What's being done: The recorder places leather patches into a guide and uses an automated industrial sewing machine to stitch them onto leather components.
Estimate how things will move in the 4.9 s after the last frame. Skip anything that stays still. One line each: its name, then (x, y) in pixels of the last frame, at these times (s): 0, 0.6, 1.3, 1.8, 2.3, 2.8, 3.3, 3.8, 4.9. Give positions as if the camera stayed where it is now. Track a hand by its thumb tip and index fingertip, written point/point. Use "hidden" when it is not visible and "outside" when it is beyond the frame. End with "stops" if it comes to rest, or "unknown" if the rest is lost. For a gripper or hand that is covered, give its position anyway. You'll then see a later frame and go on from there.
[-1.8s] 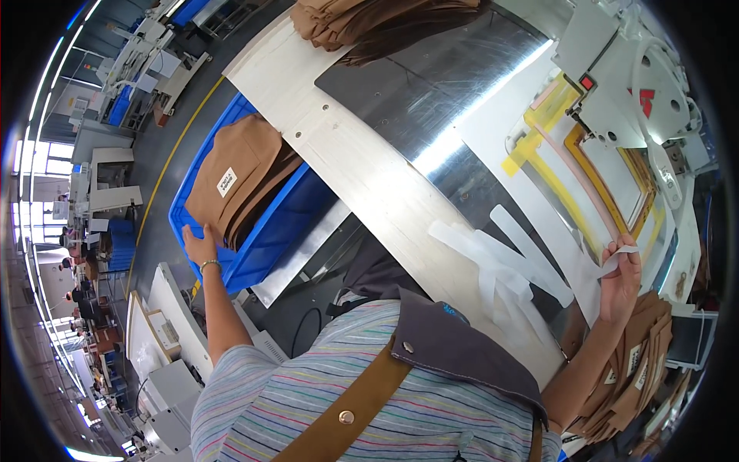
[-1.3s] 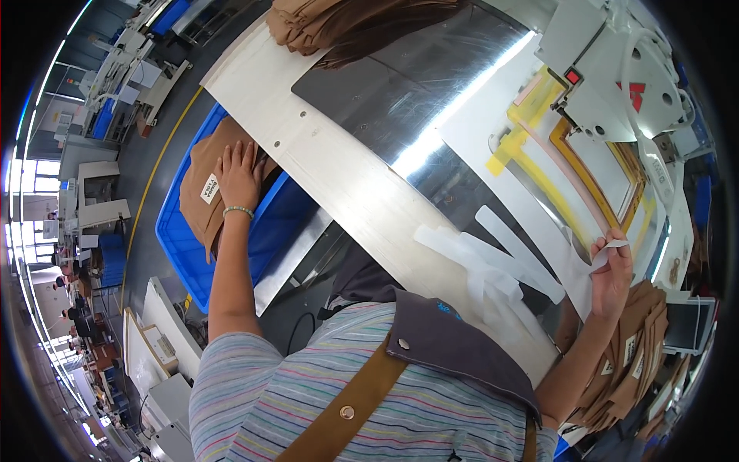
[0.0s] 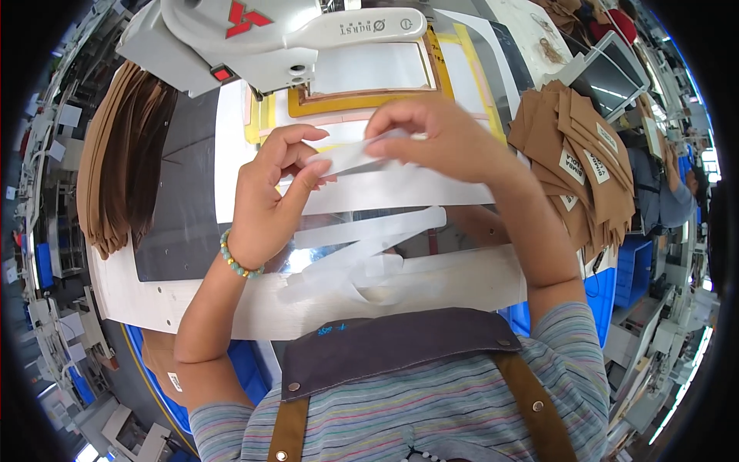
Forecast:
translucent white strip: (344, 158) (340, 90) (344, 90) (334, 95) (370, 91) (368, 93) (369, 89) (336, 91) (365, 86)
translucent white strip: (372, 162) (422, 146) stops
left hand: (322, 167)/(320, 141) (302, 153)/(289, 114) (327, 156)/(303, 112) (325, 153)/(301, 113) (322, 150)/(300, 113) (323, 148)/(301, 111) (321, 145)/(298, 110) (323, 150)/(295, 117) (88, 123)/(87, 123)
right hand: (373, 150)/(369, 145) (361, 87)/(359, 84) (364, 78)/(363, 73) (345, 91)/(345, 87) (427, 82)/(423, 78) (431, 87)/(426, 84) (424, 66)/(429, 72) (325, 89)/(328, 91) (443, 79)/(430, 73)

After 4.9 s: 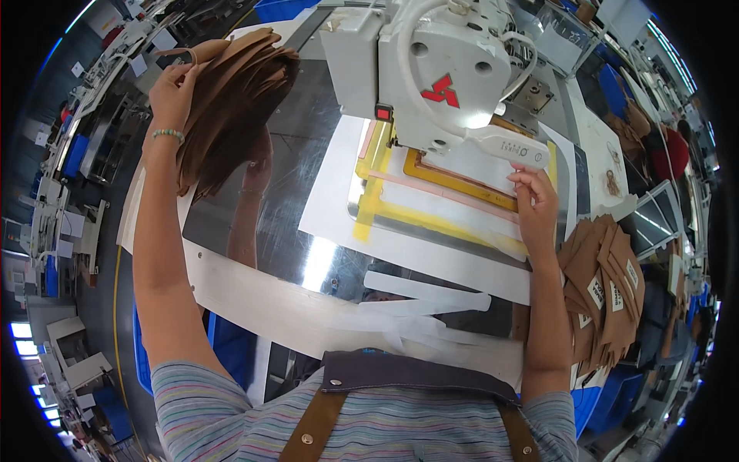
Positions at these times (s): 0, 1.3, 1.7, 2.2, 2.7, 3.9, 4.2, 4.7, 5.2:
large brown fabric panel: (210, 58) (300, 163) (306, 168) (346, 165) (276, 168) (257, 143) (281, 160) (305, 156) (436, 161)
large brown fabric panel: hidden (239, 224) (232, 218) (221, 208) (217, 222) (258, 154) stops
left hand: (195, 67)/(192, 66) (226, 152)/(226, 134) (234, 242)/(235, 228) (265, 197)/(283, 178) (161, 203)/(163, 191) (162, 189)/(162, 175) (199, 237)/(202, 227) (205, 215)/(209, 206) (316, 166)/(328, 157)
right hand: (521, 186)/(514, 178) (388, 217)/(377, 203) (402, 217)/(399, 216) (472, 226)/(469, 218) (487, 169)/(475, 160) (325, 175)/(324, 174) (370, 204)/(369, 201) (397, 201)/(395, 197) (513, 228)/(513, 225)

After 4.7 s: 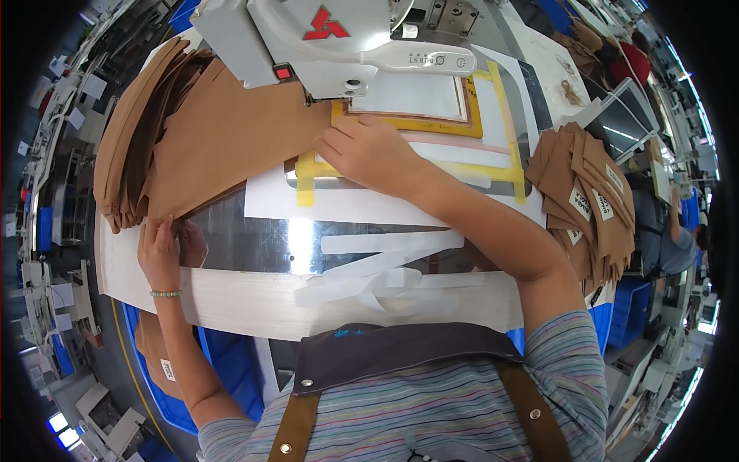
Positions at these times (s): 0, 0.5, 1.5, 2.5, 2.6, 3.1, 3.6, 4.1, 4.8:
large brown fabric panel: (240, 139) (373, 106) (411, 104) stops
brown pocket patch with white label: (608, 176) (608, 176) (608, 176) (608, 176) (608, 176) (605, 172) (457, 80) (390, 99) (403, 89)
left hand: (166, 227)/(168, 217) (254, 145)/(262, 133) (298, 159)/(304, 127) (296, 157)/(303, 131) (295, 158)/(301, 131) (295, 156)/(301, 128) (298, 131)/(302, 104) (328, 116)/(338, 98) (337, 92)/(346, 77)
right hand: (340, 156)/(336, 152) (474, 156)/(473, 152) (494, 166)/(504, 141) (494, 166)/(503, 145) (495, 165)/(503, 144) (611, 172)/(614, 178) (481, 78)/(477, 74) (398, 88)/(393, 83) (381, 114)/(354, 113)

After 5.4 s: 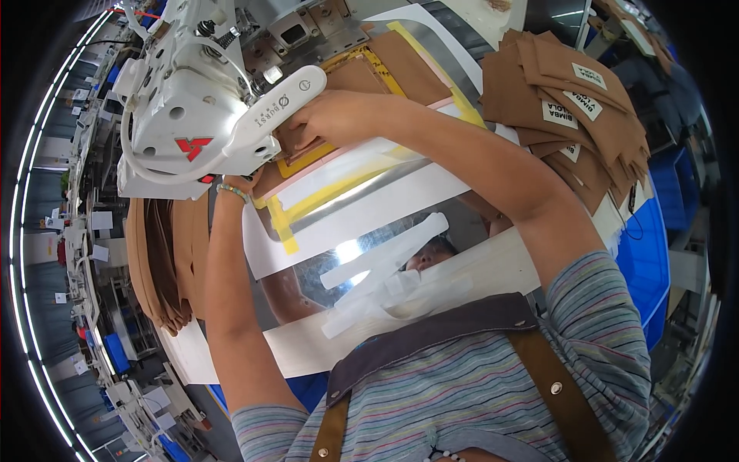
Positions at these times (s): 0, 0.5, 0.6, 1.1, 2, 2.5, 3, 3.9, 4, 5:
brown pocket patch with white label: (329, 98) (327, 94) (327, 93) (329, 136) (355, 157) stops
left hand: (256, 145)/(260, 129) (258, 149)/(259, 132) (258, 152)/(258, 135) (249, 169)/(247, 156) (303, 201)/(307, 178) (318, 201)/(319, 167) (328, 197)/(327, 165) (330, 192)/(327, 165) (328, 193)/(324, 166) (275, 232)/(275, 208)
right hand: (318, 138)/(299, 150) (313, 144)/(298, 152) (309, 145)/(297, 153) (310, 138)/(290, 143) (410, 124)/(387, 111) (416, 131)/(390, 115) (405, 128)/(382, 117) (364, 147)/(340, 142) (359, 149)/(337, 144) (339, 188)/(314, 188)

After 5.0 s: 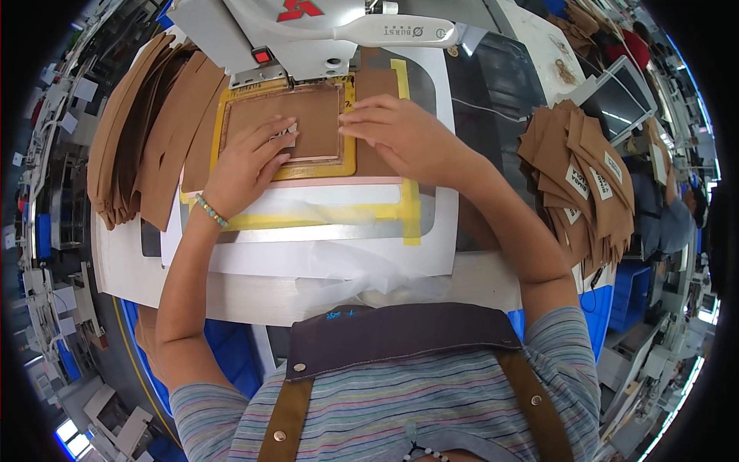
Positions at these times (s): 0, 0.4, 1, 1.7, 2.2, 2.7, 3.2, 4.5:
translucent white strip: (327, 215) (327, 215) (327, 215) (327, 215) (327, 215) (327, 215) (321, 147) (381, 163)
large brown fabric panel: (289, 121) (289, 121) (289, 121) (289, 121) (289, 121) (289, 121) (289, 121) (349, 73)
brown pocket patch with white label: (283, 125) (283, 125) (283, 125) (283, 125) (283, 125) (283, 125) (283, 125) (355, 69)
left hand: (279, 157)/(293, 134) (305, 174)/(321, 144) (305, 177)/(327, 143) (312, 131)/(327, 105) (300, 112)/(310, 92) (180, 125)/(177, 107) (177, 128)/(174, 111) (251, 79)/(248, 75)
right hand: (372, 143)/(348, 132) (360, 178)/(331, 166) (358, 174)/(332, 158) (421, 348)/(400, 354) (362, 395)/(343, 391) (356, 247)/(336, 228) (318, 139)/(321, 130) (405, 167)/(401, 167)

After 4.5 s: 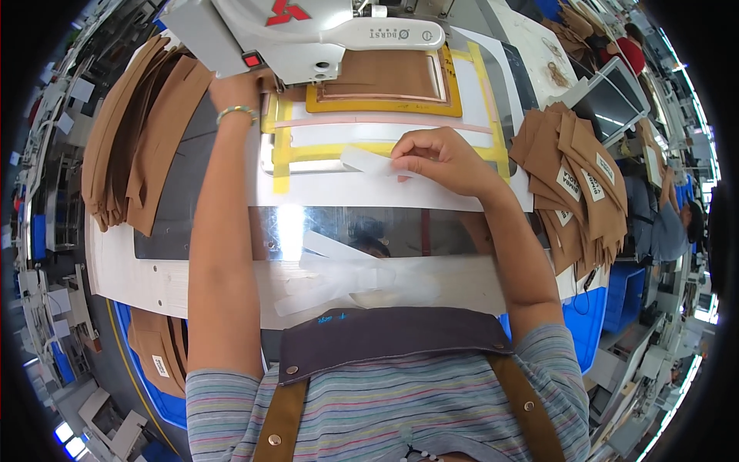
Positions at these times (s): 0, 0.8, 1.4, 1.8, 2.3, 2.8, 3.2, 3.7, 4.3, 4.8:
translucent white strip: (375, 163) (427, 112) (420, 106) (381, 84) (357, 87) (356, 90) (388, 91) (388, 96) (386, 93) (363, 93)
large brown fabric panel: (346, 76) (157, 341) (155, 337) (151, 344) stops
brown pocket patch with white label: (352, 72) (159, 351) stops
left hand: (251, 80)/(248, 76) (171, 397)/(162, 394) (156, 323)/(144, 319) (256, 174)/(250, 138) (325, 164)/(315, 119) (347, 150)/(327, 109) (344, 145)/(324, 110) unknown
right hand: (398, 168)/(394, 168) (456, 124)/(451, 122) (443, 113)/(442, 115) (398, 82)/(395, 82) (377, 96)/(376, 92) (375, 100)/(372, 94) (434, 90)/(433, 85) (441, 101)/(437, 96) (436, 68)/(434, 70) (370, 78)/(358, 83)

